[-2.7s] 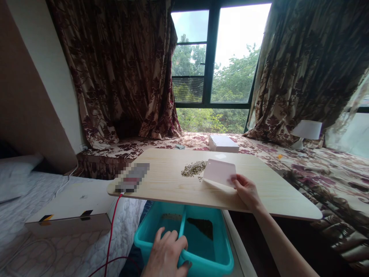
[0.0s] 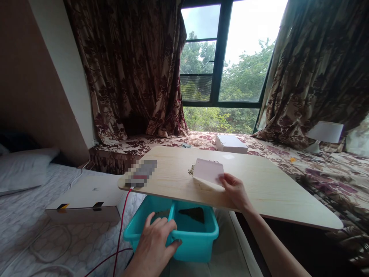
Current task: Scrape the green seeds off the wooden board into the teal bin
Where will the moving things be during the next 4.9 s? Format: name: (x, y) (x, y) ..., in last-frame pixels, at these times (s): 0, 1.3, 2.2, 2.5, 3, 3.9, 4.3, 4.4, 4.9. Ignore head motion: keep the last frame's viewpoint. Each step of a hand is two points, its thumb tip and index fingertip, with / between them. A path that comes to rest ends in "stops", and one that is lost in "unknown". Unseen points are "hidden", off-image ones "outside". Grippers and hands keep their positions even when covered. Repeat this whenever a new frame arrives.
white plastic scraper: (208, 172) (199, 172) (212, 183) (226, 169) (222, 172) (225, 174) (225, 174) (224, 174) (227, 173)
teal two-compartment bin: (172, 224) (166, 224) (170, 225) (185, 232) stops
left hand: (176, 237)/(175, 237) (170, 234)/(170, 235) (173, 237)/(173, 238) (185, 249)/(186, 246) (185, 252)/(186, 248) stops
right hand: (219, 176)/(217, 177) (210, 174)/(208, 176) (228, 190)/(224, 187) (236, 173)/(234, 172) (234, 176)/(231, 175) (238, 179)/(234, 177) stops

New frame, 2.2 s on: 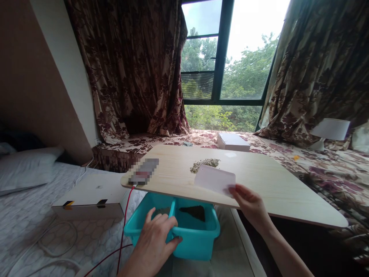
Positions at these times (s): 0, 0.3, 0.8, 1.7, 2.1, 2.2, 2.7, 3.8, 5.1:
white plastic scraper: (214, 181) (228, 167) (224, 170) (227, 172) (228, 172) (226, 172) (229, 171) (223, 172) (226, 179)
teal two-compartment bin: (172, 222) (188, 229) (188, 230) (187, 230) (187, 230) (187, 230) (187, 231) (187, 231) (185, 229)
left hand: (175, 233)/(176, 234) (188, 245)/(188, 243) (188, 248)/(189, 244) (186, 249)/(187, 245) (186, 249)/(187, 245) (186, 249)/(188, 245) (186, 248)/(187, 244) (185, 250)/(187, 246) (185, 245)/(186, 241)
right hand: (230, 187)/(226, 185) (239, 171)/(236, 170) (236, 174)/(233, 173) (240, 177)/(236, 175) (239, 177)/(236, 175) (239, 177)/(236, 175) (241, 176)/(237, 175) (235, 175)/(232, 174) (238, 183)/(235, 181)

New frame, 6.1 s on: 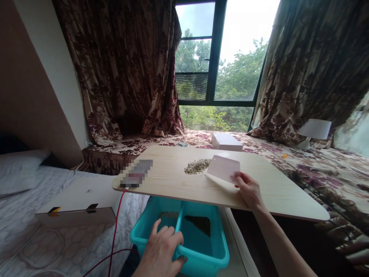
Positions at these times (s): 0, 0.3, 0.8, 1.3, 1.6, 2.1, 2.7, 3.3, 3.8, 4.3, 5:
white plastic scraper: (224, 169) (222, 170) (218, 167) (216, 166) (213, 167) (211, 169) (212, 167) (209, 172) (201, 170) (205, 176) (186, 189)
teal two-compartment bin: (180, 232) (180, 233) (180, 232) (180, 232) (180, 232) (178, 232) (174, 227) (170, 225) (167, 225) (164, 224) (160, 226)
left hand: (178, 256)/(179, 251) (178, 255)/(180, 249) (178, 254)/(180, 249) (178, 255)/(180, 249) (178, 255)/(180, 249) (177, 251)/(179, 249) (174, 243)/(175, 240) (172, 240)/(172, 240) (169, 239)/(169, 237) (167, 237)/(166, 236) (162, 241)/(163, 240)
right hand: (235, 174)/(231, 172) (233, 174)/(229, 172) (228, 170)/(225, 170) (226, 169)/(223, 169) (223, 169)/(221, 169) (223, 171)/(220, 171) (222, 172)/(220, 170) (220, 175)/(218, 175) (211, 172)/(210, 173) (217, 178)/(215, 179) (202, 187)/(201, 189)

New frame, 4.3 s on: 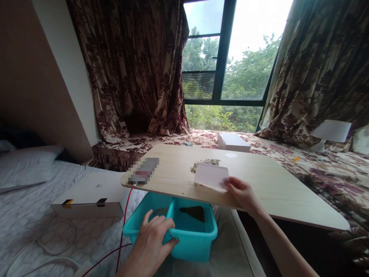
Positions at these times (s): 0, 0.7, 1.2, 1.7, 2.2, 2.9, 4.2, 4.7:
white plastic scraper: (212, 177) (193, 189) (234, 171) (224, 180) (228, 173) (214, 181) (217, 170) (220, 173)
teal two-compartment bin: (171, 222) (166, 224) (217, 238) (217, 237) (216, 237) (214, 235) (178, 228) (177, 229)
left hand: (173, 235)/(173, 235) (169, 239)/(170, 239) (220, 265)/(215, 249) (222, 265)/(216, 249) (221, 267)/(215, 250) (219, 265)/(214, 248) (175, 248)/(178, 244) (175, 248)/(177, 245)
right hand: (224, 179)/(222, 181) (209, 188)/(208, 189) (246, 176)/(244, 175) (237, 187)/(235, 187) (239, 182)/(236, 181) (228, 186)/(225, 187) (229, 175)/(226, 175) (233, 178)/(230, 178)

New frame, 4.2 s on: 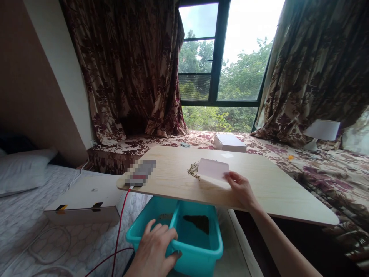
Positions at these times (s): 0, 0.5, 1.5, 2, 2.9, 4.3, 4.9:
teal two-compartment bin: (175, 230) (175, 230) (175, 230) (175, 231) (173, 229) (175, 232) (182, 233)

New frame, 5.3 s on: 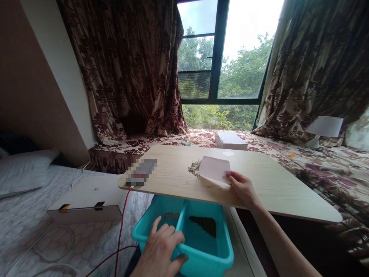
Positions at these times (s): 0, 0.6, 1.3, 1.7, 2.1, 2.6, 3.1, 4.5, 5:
white plastic scraper: (214, 169) (215, 170) (215, 170) (214, 171) (213, 170) (211, 170) (210, 171) (222, 172) (217, 171)
teal two-compartment bin: (183, 232) (183, 231) (183, 231) (182, 232) (182, 232) (182, 231) (177, 230) (182, 232) (193, 234)
left hand: (178, 254)/(181, 249) (179, 253)/(181, 249) (178, 254)/(180, 249) (179, 254)/(180, 249) (179, 254)/(180, 248) (179, 254)/(179, 248) (174, 248)/(176, 245) (179, 251)/(180, 248) (190, 256)/(189, 249)
right hand: (226, 174)/(223, 171) (228, 175)/(224, 172) (228, 175)/(224, 172) (227, 176)/(223, 174) (226, 174)/(223, 172) (223, 174)/(220, 172) (223, 176)/(219, 174) (233, 177)/(231, 175) (229, 176)/(226, 174)

